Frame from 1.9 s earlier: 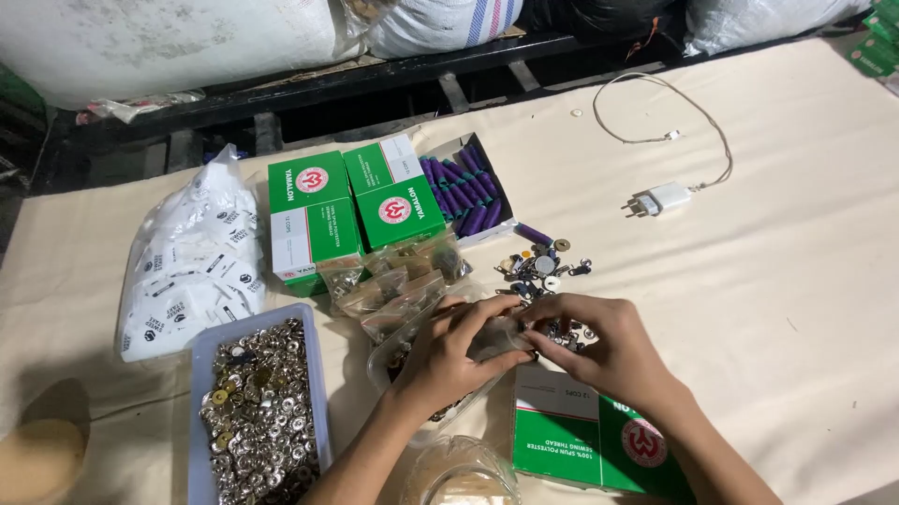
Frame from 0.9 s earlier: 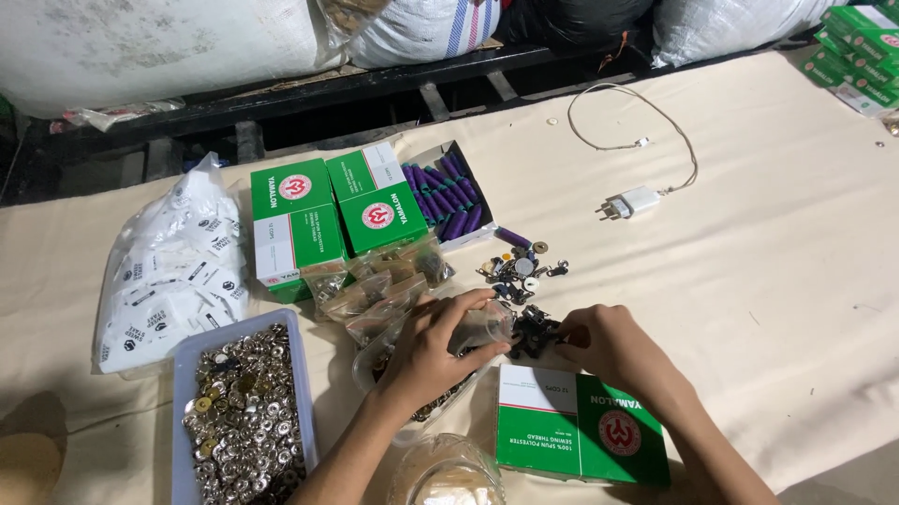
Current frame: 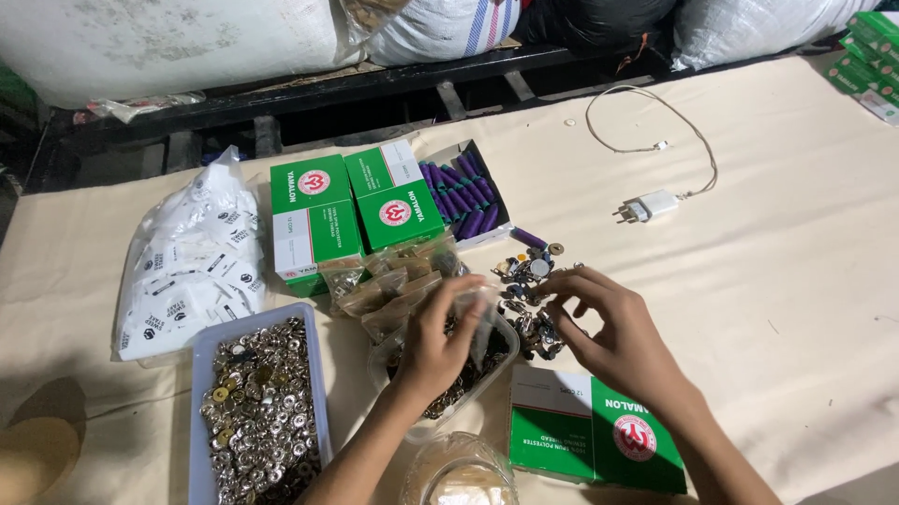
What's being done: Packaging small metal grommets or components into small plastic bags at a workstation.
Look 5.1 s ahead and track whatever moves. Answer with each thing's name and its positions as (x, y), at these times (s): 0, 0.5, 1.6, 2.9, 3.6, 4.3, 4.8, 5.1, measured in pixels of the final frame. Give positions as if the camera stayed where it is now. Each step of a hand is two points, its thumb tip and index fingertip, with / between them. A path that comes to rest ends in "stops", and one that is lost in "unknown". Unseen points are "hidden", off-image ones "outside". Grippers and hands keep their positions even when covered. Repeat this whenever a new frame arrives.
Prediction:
small clear plastic bag: (469, 311) (466, 302) (489, 324) (481, 317) (484, 321) (471, 306) (463, 301) (461, 299)
small dark metal fastener: hidden hidden hidden (537, 289) (501, 313) hidden hidden hidden
left hand: (483, 307)/(485, 285) (475, 307)/(475, 280) (516, 342)/(500, 298) (509, 321)/(494, 299) (502, 332)/(493, 304) (496, 308)/(476, 285) (490, 299)/(471, 276) (479, 297)/(470, 273)
right hand: (549, 312)/(533, 296) (553, 347)/(549, 342) (525, 327)/(529, 320) (545, 295)/(540, 290) (512, 314)/(495, 304) (552, 302)/(542, 283) (519, 339)/(507, 319) (516, 335)/(508, 323)

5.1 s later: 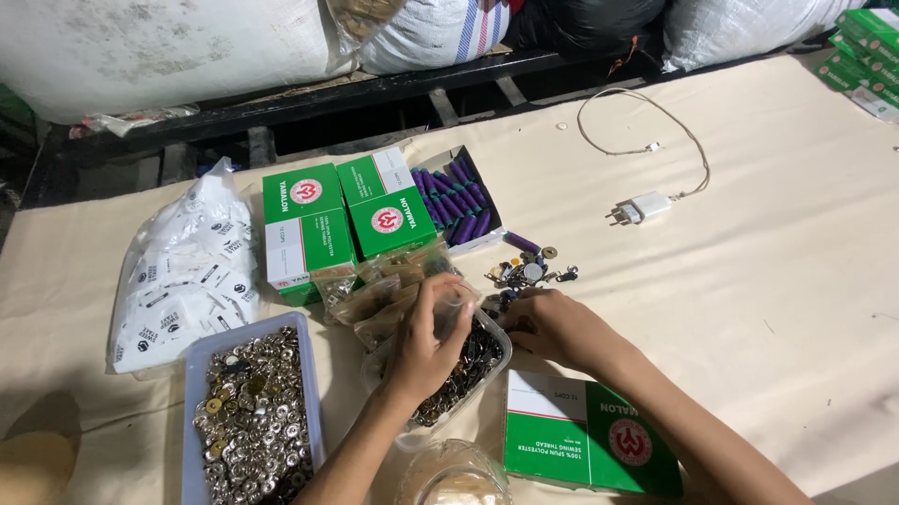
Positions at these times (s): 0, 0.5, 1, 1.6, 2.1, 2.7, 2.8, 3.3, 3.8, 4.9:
small clear plastic bag: (451, 304) (447, 304) (481, 321) (452, 309) (450, 308) (460, 306) (459, 305) (459, 304) (471, 311) (468, 308)
small dark metal fastener: hidden hidden hidden hidden hidden hidden hidden hidden (515, 277) (478, 305)
left hand: (469, 302)/(460, 279) (465, 299)/(458, 287) (496, 321)/(495, 294) (458, 302)/(468, 299) (470, 302)/(461, 296) (477, 311)/(472, 293) (476, 308)/(472, 289) (479, 308)/(469, 286) (499, 322)/(488, 281) (492, 320)/(465, 269)
right hand: (509, 340)/(502, 328) (519, 326)/(513, 316) (528, 308)/(521, 303) (531, 292)/(530, 286) (541, 305)/(533, 291) (527, 284)/(519, 273) (523, 281)/(515, 267) (513, 273)/(509, 272) (526, 274)/(518, 264) (506, 297)/(492, 288)

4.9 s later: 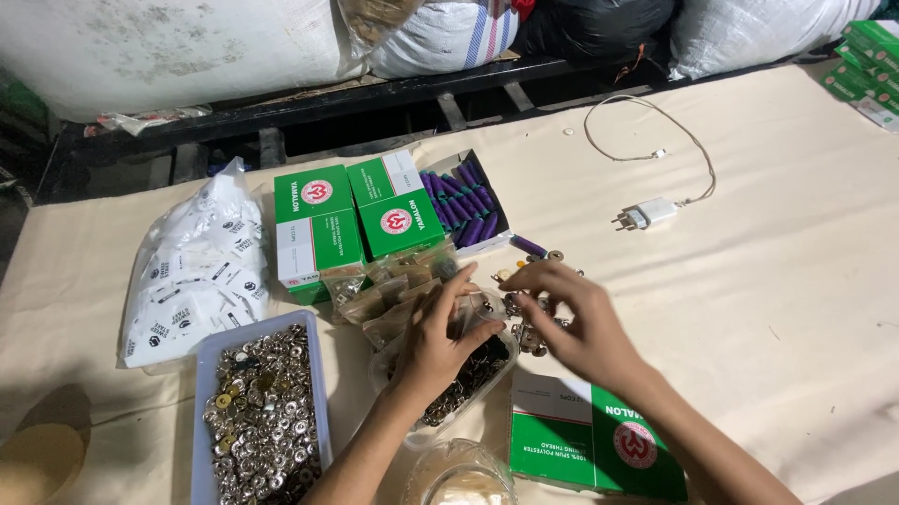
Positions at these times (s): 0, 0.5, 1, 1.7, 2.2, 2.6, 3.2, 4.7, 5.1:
small clear plastic bag: (476, 309) (468, 312) (460, 304) (441, 301) (454, 306) (464, 305) (467, 312) (464, 309) (445, 306)
small metal grommet: hidden hidden hidden hidden hidden (526, 284) (503, 276) hidden hidden
left hand: (499, 321)/(473, 271) (491, 316)/(482, 299) (488, 310)/(469, 279) (464, 292)/(452, 281) (478, 304)/(460, 281) (486, 312)/(472, 283) (495, 312)/(476, 300) (479, 304)/(484, 292) (450, 293)/(459, 305)
right hand: (514, 298)/(500, 289) (550, 308)/(541, 289) (519, 329)/(519, 304) (527, 328)/(526, 296) (532, 302)/(526, 291) (534, 299)/(525, 281) (509, 299)/(507, 279) (567, 317)/(549, 295) (562, 311)/(543, 289)

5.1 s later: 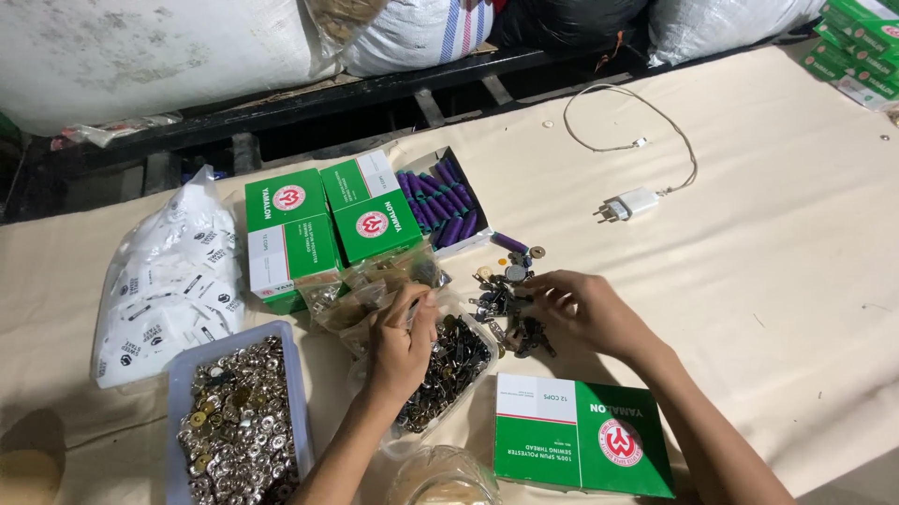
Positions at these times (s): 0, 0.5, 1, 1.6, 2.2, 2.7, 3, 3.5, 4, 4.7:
small clear plastic bag: (420, 310) (431, 311) (429, 310) (425, 307) (427, 306) (455, 322) (455, 325) (438, 312) (455, 320) (449, 314)
left hand: (425, 296)/(435, 308) (449, 306)/(444, 295) (445, 304)/(444, 292) (440, 303)/(436, 284) (441, 305)/(437, 277) (485, 334)/(465, 297) (481, 341)/(461, 300) (469, 325)/(442, 290) (483, 334)/(462, 299) (469, 318)/(454, 300)
right hand: (542, 308)/(523, 286) (528, 322)/(518, 309) (511, 315)/(510, 307) (514, 291)/(500, 282) (511, 301)/(510, 292) (504, 303)/(503, 291) (476, 320)/(463, 310) (532, 328)/(530, 322) (511, 307)/(505, 293) (503, 304)/(494, 289)

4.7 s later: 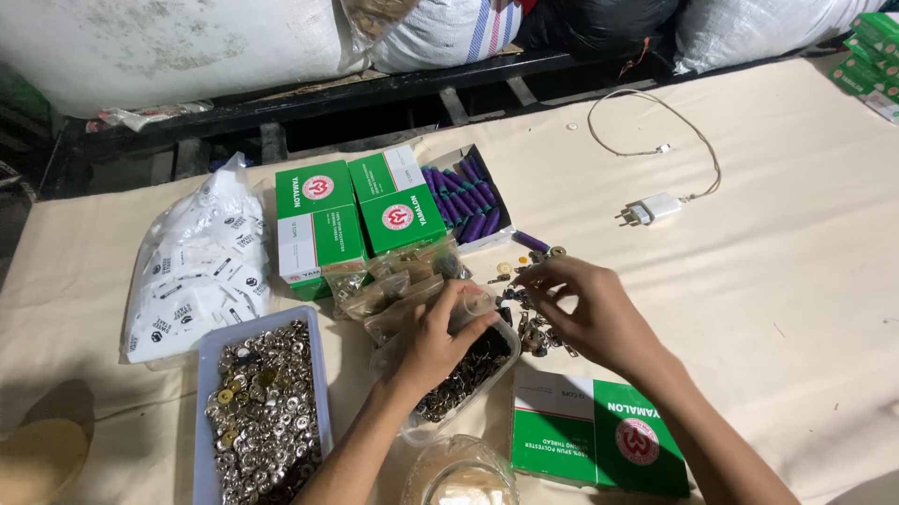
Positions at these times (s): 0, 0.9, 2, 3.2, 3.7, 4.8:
small clear plastic bag: (473, 307) (471, 309) (520, 222) (421, 295) (429, 313) (450, 331)
left hand: (493, 312)/(479, 294) (487, 303)/(474, 282) (534, 209)/(526, 207) (441, 287)/(439, 288) (438, 310)/(449, 301) (464, 338)/(460, 304)
right hand: (529, 299)/(520, 285) (490, 300)/(486, 290) (311, 456)/(316, 478) (489, 333)/(489, 340) (485, 325)/(478, 334) (476, 331)/(460, 317)

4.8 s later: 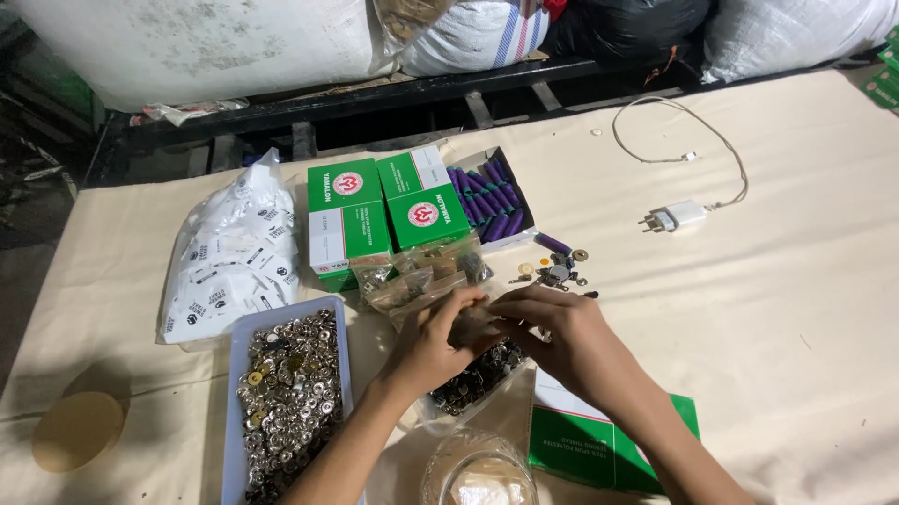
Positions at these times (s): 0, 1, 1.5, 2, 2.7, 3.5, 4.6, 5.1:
small clear plastic bag: (475, 327) (403, 282) (410, 284) (420, 287) (426, 290) (421, 287) (458, 306) (461, 308)
left hand: (486, 336)/(485, 301) (403, 273)/(408, 259) (412, 271)/(415, 253) (428, 278)/(426, 257) (436, 280)/(432, 259) (432, 284)/(424, 253) (479, 324)/(470, 277) (487, 321)/(470, 274)
right hand: (502, 327)/(486, 313) (421, 377)/(430, 361) (457, 337)/(455, 327) (477, 328)/(476, 326) (450, 368)/(453, 356) (451, 362)/(455, 358) (480, 307)/(475, 298) (492, 295)/(475, 280)

